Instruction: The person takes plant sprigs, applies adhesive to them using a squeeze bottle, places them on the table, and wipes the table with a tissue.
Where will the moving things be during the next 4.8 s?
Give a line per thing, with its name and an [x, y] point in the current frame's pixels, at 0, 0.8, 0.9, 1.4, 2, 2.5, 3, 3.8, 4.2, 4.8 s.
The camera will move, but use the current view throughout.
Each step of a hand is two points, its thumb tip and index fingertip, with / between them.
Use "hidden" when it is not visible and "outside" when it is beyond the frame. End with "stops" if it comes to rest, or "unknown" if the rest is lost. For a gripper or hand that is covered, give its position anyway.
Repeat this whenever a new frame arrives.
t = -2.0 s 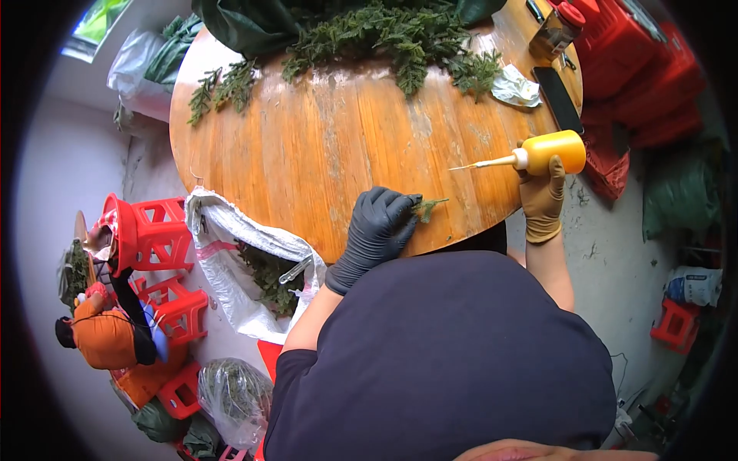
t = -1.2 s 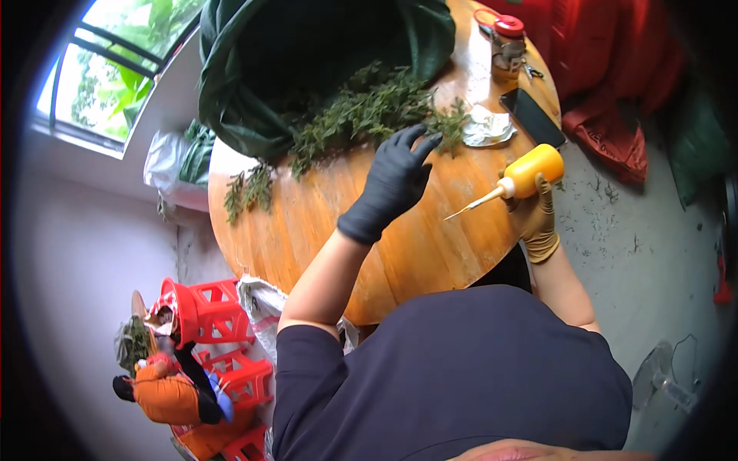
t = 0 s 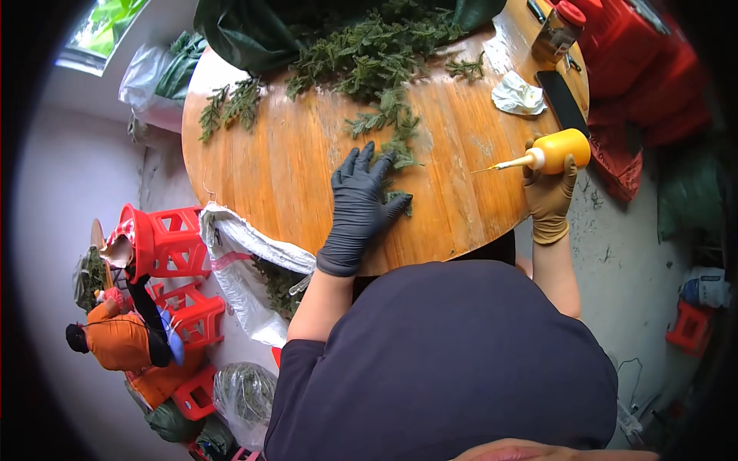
yellow squeeze bottle: [558, 152] [558, 152] [559, 151] [544, 159] [493, 169] [504, 166] [521, 171] [542, 162] stops
green plant sprig: [398, 201] [419, 204] [407, 204] [407, 201] [405, 201] [407, 199] [408, 199] [263, 275] hidden hidden
left hand: [403, 198]/[392, 159] [410, 208]/[402, 198] [399, 211]/[388, 198] [389, 214]/[383, 202] [397, 212]/[389, 195] [397, 211]/[389, 196] [398, 211]/[388, 199] [273, 289]/[252, 272] [259, 255]/[245, 251] [280, 224]/[265, 208]
right hand: [571, 158]/[552, 138] [572, 158]/[551, 138] [571, 158]/[551, 136] [551, 167]/[534, 144] [481, 188]/[479, 150] [492, 183]/[490, 152] [510, 184]/[509, 155] [543, 171]/[532, 144] [544, 176]/[535, 147] [547, 171]/[534, 144]

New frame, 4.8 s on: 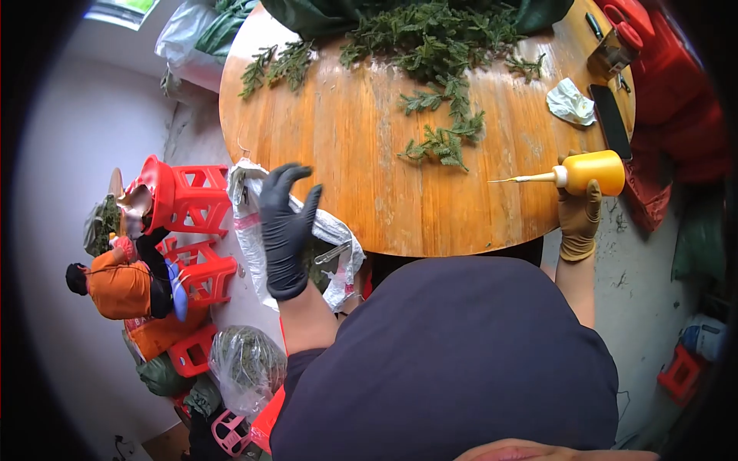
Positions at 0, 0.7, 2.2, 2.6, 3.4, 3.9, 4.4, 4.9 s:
yellow squeeze bottle: [590, 174] [577, 184] [582, 195] [587, 206] [585, 207] stops
green plant sprig: [444, 148] [465, 189] [466, 191] [466, 190] [457, 213] [446, 223] [448, 220] [455, 210]
left hand: [320, 189]/[307, 170] [455, 196]/[450, 177] [453, 195]/[451, 180] [456, 197]/[452, 177] [438, 239]/[442, 204] [438, 236]/[438, 224] [437, 232]/[446, 215] [460, 234]/[443, 207]
right hand: [593, 183]/[583, 154] [573, 193]/[570, 164] [573, 201]/[572, 176] [580, 213]/[580, 187] [584, 213]/[580, 190] [587, 214]/[582, 188] [590, 221]/[582, 192] [590, 222]/[582, 193]

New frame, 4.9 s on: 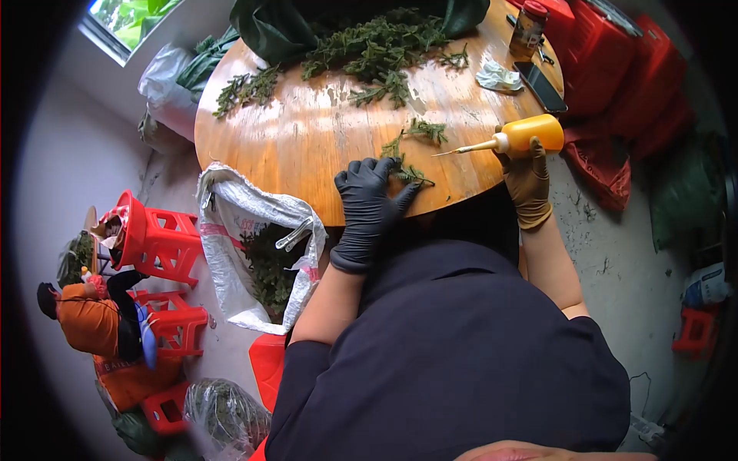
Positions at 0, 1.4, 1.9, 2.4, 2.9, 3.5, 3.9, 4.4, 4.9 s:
yellow squeeze bottle: [530, 136] [520, 150] [504, 152] [500, 155] [517, 161] [530, 155] [537, 155] [535, 115] [543, 120]
green plant sprig: [409, 175] [413, 185] [413, 187] [413, 186] [418, 185] [418, 185] [417, 186] [378, 147] hidden
green plant sprig: [392, 149] [392, 149] [392, 149] [392, 149] [392, 149] [392, 149] [392, 149] [382, 137] hidden
left hand: [417, 189]/[395, 165] [414, 200]/[408, 171] [413, 200]/[408, 172] [414, 199]/[408, 172] [414, 197]/[408, 177] [414, 197]/[410, 177] [413, 198]/[409, 180] [382, 153]/[368, 138] [268, 205]/[242, 180]
right hand: [536, 140]/[520, 124] [526, 158]/[512, 135] [500, 160]/[494, 136] [492, 166]/[488, 138] [512, 169]/[508, 143] [525, 164]/[524, 138] [532, 160]/[531, 139] [543, 117]/[523, 103] [556, 122]/[537, 107]

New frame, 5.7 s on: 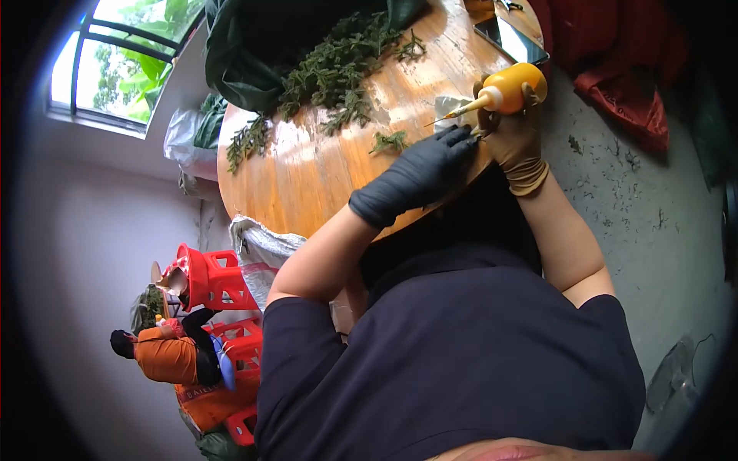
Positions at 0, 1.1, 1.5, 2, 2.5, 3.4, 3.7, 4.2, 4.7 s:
yellow squeeze bottle: [513, 89] [518, 87] [544, 82] [534, 87] [538, 107] [555, 122] [562, 120] [504, 108] [461, 109]
crumpled white tissue: [454, 112] [431, 189] [334, 152] [400, 81] [386, 88] stops
green plant sprig: [389, 143] [389, 143] [389, 143] [389, 143] [389, 143] [477, 70] [466, 125] [383, 205] [387, 201]
left hand: [465, 170]/[475, 145] [430, 258]/[434, 215] [358, 199]/[346, 171] [417, 121]/[415, 103] [321, 235]/[321, 220] [468, 82]/[480, 58] [452, 130]/[454, 124] [370, 233]/[359, 211] [372, 209]/[365, 194]
right hand: [530, 87]/[496, 75] [536, 85]/[502, 72] [565, 83]/[530, 64] [555, 87]/[518, 72] [562, 109]/[532, 91] [575, 126]/[544, 103] [581, 126]/[551, 103] [521, 109]/[486, 92] [477, 109]/[445, 97]

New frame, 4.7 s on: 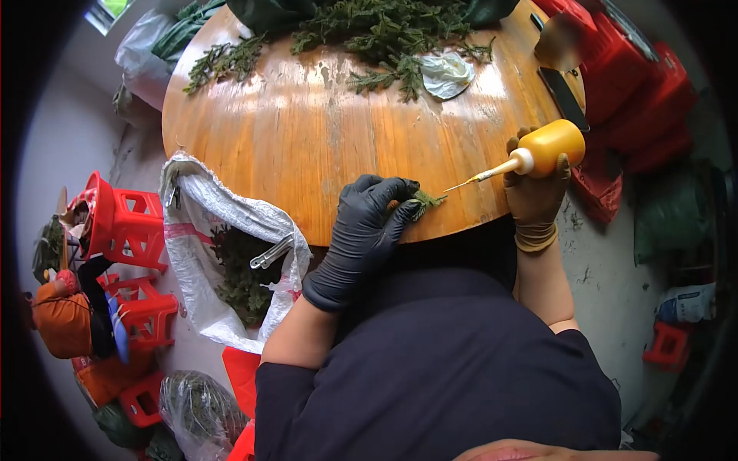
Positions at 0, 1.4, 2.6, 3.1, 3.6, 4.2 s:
yellow squeeze bottle: [549, 149] [523, 155] [553, 162] [554, 138] stops
green plant sprig: [422, 202] [430, 210] [429, 209] [419, 204] [406, 203] hidden
left hand: [416, 208]/[413, 187] [430, 222]/[422, 199] [430, 219]/[421, 198] [415, 238]/[400, 186] [393, 216]/[393, 189] [366, 109]/[367, 76]
right hand: [567, 159]/[536, 128] [513, 173]/[501, 135] [551, 175]/[540, 143] [574, 143]/[541, 119] [566, 138]/[536, 117] [566, 139]/[538, 118]

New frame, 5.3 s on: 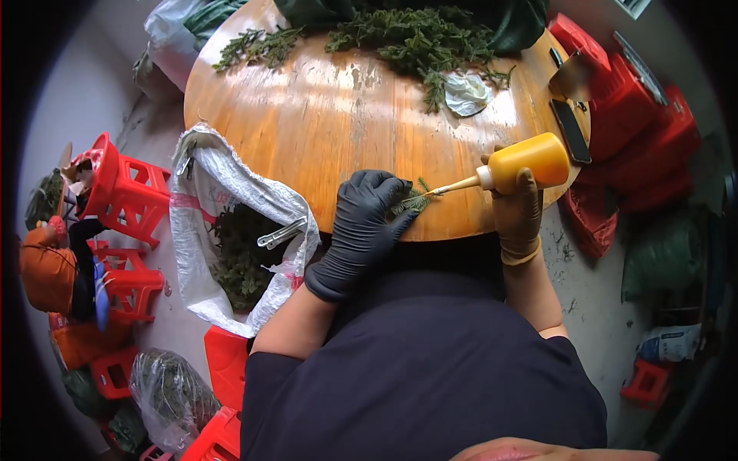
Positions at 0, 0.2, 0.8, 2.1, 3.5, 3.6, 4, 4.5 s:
yellow squeeze bottle: [526, 165] [513, 162] [528, 168] [564, 165] stops
green plant sprig: hidden hidden hidden hidden [429, 182] [413, 157] [379, 107] [420, 209]
bunch of green sprigs: hidden hidden hidden hidden [416, 138] [412, 130] [345, 85] [347, 88]
left hand: [413, 208]/[403, 187] [413, 207]/[402, 189] [411, 209]/[404, 189] [231, 232]/[210, 207] [397, 195]/[408, 177] [392, 167]/[390, 154] [359, 116]/[363, 97] [398, 221]/[402, 183]
right hand: [526, 170]/[511, 149] [510, 168]/[491, 146] [522, 175]/[511, 154] [570, 166]/[558, 151] [574, 171]/[557, 150] stops

